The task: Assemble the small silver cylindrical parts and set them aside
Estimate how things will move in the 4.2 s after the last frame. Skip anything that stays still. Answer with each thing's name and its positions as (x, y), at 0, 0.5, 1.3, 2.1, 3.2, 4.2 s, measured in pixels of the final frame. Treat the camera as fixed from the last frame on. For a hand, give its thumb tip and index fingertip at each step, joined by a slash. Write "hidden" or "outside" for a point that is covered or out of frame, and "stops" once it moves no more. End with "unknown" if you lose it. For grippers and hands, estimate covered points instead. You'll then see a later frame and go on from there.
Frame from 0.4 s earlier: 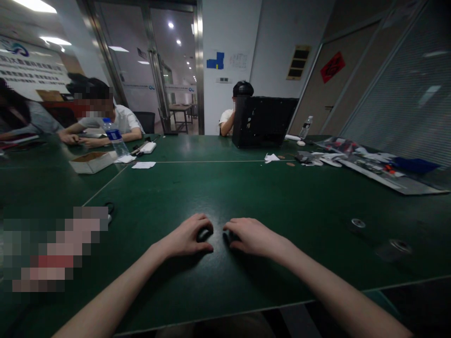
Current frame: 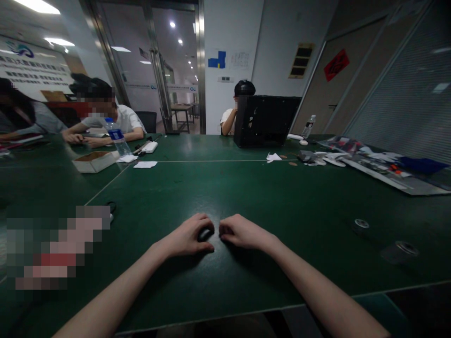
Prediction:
right hand: (224, 238)/(221, 238) (221, 237)/(214, 234) (218, 230)/(217, 230) (220, 238)/(215, 232) (225, 239)/(217, 239) (372, 218)/(367, 215)

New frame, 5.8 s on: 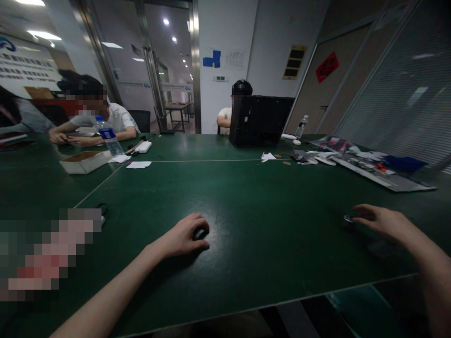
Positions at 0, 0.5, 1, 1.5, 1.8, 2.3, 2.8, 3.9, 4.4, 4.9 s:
tall silver cylindrical motor: (383, 247) (380, 244) (250, 238) (211, 245) (213, 245) (212, 244) stops
left hand: (210, 244)/(209, 233) (210, 246)/(209, 234) (210, 245)/(209, 234) (207, 242)/(206, 237) (206, 243)/(208, 235) (206, 230)/(206, 231) (206, 227)/(207, 230) (209, 253)/(213, 236) (208, 249)/(214, 236) (207, 258)/(214, 240)

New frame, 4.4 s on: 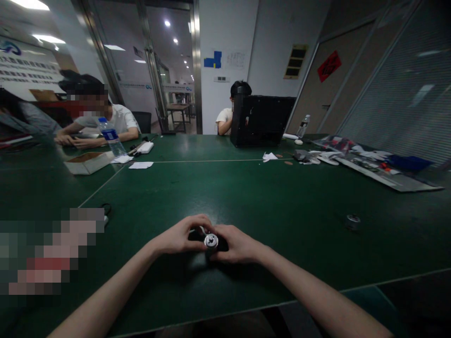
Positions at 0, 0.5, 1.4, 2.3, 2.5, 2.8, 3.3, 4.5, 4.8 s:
tall silver cylindrical motor: (211, 243) (210, 245) (209, 234) (210, 229) (209, 225) (208, 225) (209, 231) stops
tiny metal gear: (211, 240) (210, 242) (209, 219) hidden hidden hidden hidden (211, 226) (211, 226)
left hand: (209, 249)/(216, 235) (209, 257)/(215, 239) (210, 232)/(212, 229) (209, 221)/(211, 217) (208, 217)/(209, 217) (208, 216)/(208, 220) (208, 227)/(213, 214) (209, 240)/(214, 223) (210, 241)/(215, 228)
right hand: (213, 262)/(204, 243) (208, 266)/(204, 242) (211, 250)/(206, 237) (215, 226)/(212, 236) (217, 222)/(213, 233) (218, 220)/(214, 232) (213, 237)/(208, 231) (213, 243)/(212, 227) (215, 234)/(213, 222)

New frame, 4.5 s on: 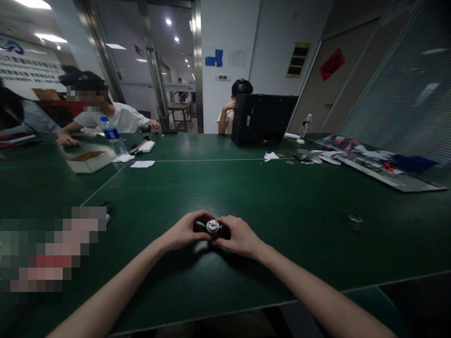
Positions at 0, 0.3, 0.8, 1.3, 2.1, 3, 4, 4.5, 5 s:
tiny metal gear: (213, 225) (213, 225) (215, 226) (215, 225) (215, 225) (216, 225) (219, 218) (224, 230) (225, 235)
left hand: (211, 239)/(216, 222) (212, 240)/(217, 227) (218, 242)/(217, 231) (217, 241)/(217, 232) (217, 242)/(217, 232) (218, 242)/(217, 231) (215, 241)/(217, 229) (212, 238)/(213, 227) (210, 239)/(213, 226)
right hand: (215, 242)/(214, 226) (217, 233)/(215, 221) (219, 227)/(216, 228) (218, 225)/(217, 226) (219, 227)/(216, 227) (219, 226)/(217, 227) (222, 218)/(219, 218) (224, 231)/(222, 230) (231, 237)/(224, 226)

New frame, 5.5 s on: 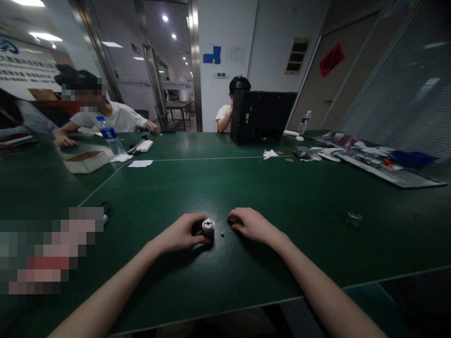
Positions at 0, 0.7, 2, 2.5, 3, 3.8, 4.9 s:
tall silver cylindrical motor: (209, 230) (207, 223) (218, 228) (383, 250) (387, 248) (396, 244) (396, 244)
left hand: (210, 241)/(211, 229) (209, 224)/(209, 226) (211, 243)/(212, 224) (213, 237)/(212, 227) stops
right hand: (234, 226)/(229, 222) (234, 226)/(229, 223) (224, 236)/(220, 221) (370, 248)/(385, 247) unknown

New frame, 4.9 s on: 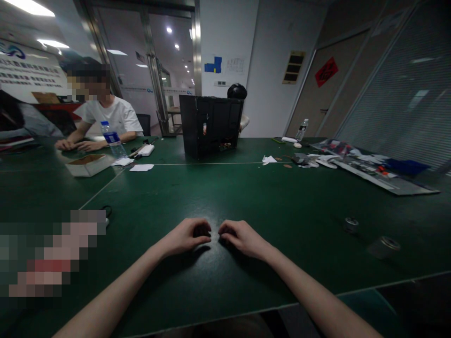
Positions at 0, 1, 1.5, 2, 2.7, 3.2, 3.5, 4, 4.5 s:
short silver cylindrical motor: (350, 225) (350, 225) (350, 225) (350, 225) (350, 225) (338, 219) (331, 216) (224, 227) (213, 235)
tiny metal gear: (219, 235) (277, 222) (400, 237) (391, 236) hidden hidden hidden hidden hidden
right hand: (223, 237)/(219, 236) (284, 225)/(280, 224) (406, 244)/(407, 241) (396, 242)/(395, 241) (381, 229)/(389, 229) unknown

